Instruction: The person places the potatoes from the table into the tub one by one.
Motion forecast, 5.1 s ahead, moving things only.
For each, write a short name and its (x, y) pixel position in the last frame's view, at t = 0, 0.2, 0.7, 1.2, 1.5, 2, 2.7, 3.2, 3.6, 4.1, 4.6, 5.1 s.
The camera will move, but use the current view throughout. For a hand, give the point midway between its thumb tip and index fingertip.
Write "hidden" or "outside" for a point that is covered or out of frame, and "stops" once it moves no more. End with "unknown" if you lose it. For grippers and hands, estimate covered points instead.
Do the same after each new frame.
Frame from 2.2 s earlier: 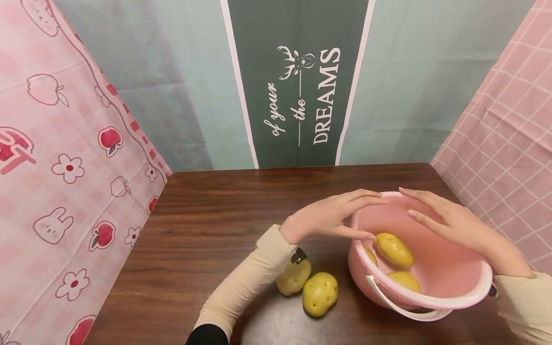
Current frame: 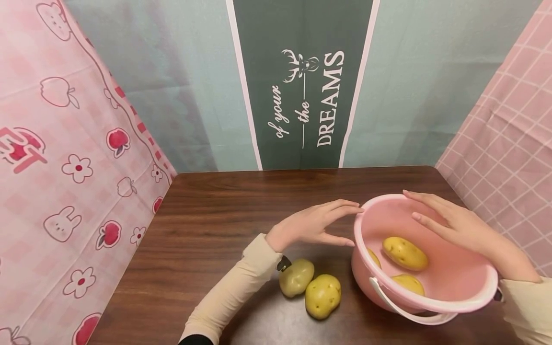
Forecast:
left hand: (365, 231) (362, 232) (358, 234) (353, 236) (350, 238) (344, 242) (337, 249) unknown

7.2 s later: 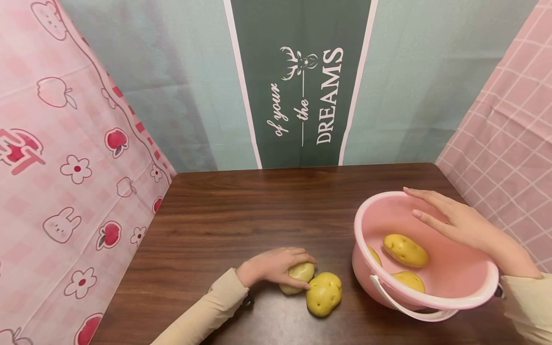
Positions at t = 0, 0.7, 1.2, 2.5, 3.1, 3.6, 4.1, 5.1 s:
pale yellow potato: (297, 277) (297, 276) (297, 275) (302, 267) (307, 264) (313, 261) (315, 260) (320, 258)
left hand: (318, 279) (318, 280) (318, 278) (324, 269) (331, 266) (336, 263) (338, 262) (345, 259)

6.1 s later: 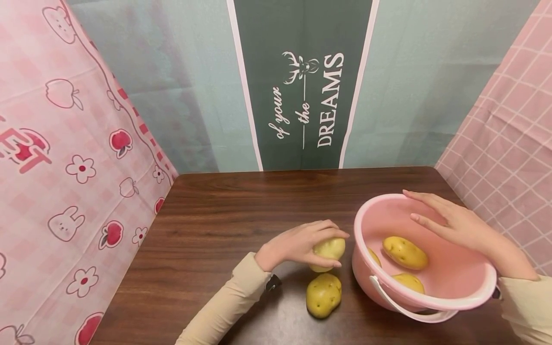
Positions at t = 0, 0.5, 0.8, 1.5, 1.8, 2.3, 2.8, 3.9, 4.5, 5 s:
pale yellow potato: (327, 253) (331, 248) (332, 247) (338, 243) (339, 242) (342, 238) (345, 236) (356, 229) (360, 228) (365, 227)
left hand: (351, 255) (355, 249) (357, 248) (363, 244) (364, 243) (368, 240) (371, 239) (382, 230) (387, 228) (391, 228)

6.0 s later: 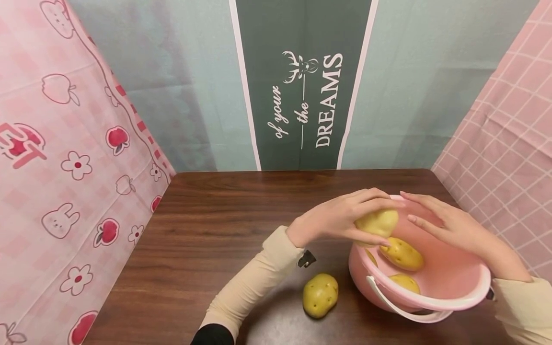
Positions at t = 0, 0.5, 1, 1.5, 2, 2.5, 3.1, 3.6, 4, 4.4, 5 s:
pale yellow potato: (376, 224) (385, 226) (387, 227) (396, 270) stops
left hand: (404, 228) (413, 232) (414, 234) (412, 234) (398, 235) (388, 235) (379, 235) (375, 237) (373, 237) (370, 238) (365, 241)

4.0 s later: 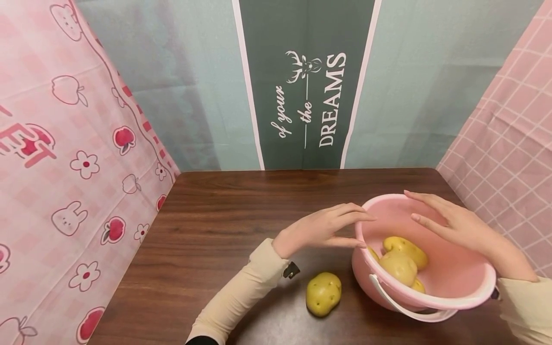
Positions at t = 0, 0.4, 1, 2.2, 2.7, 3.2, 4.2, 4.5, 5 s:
left hand: (376, 236) (373, 237) (368, 240) (358, 245) (353, 248) (351, 252) (348, 268) (347, 273) (347, 280)

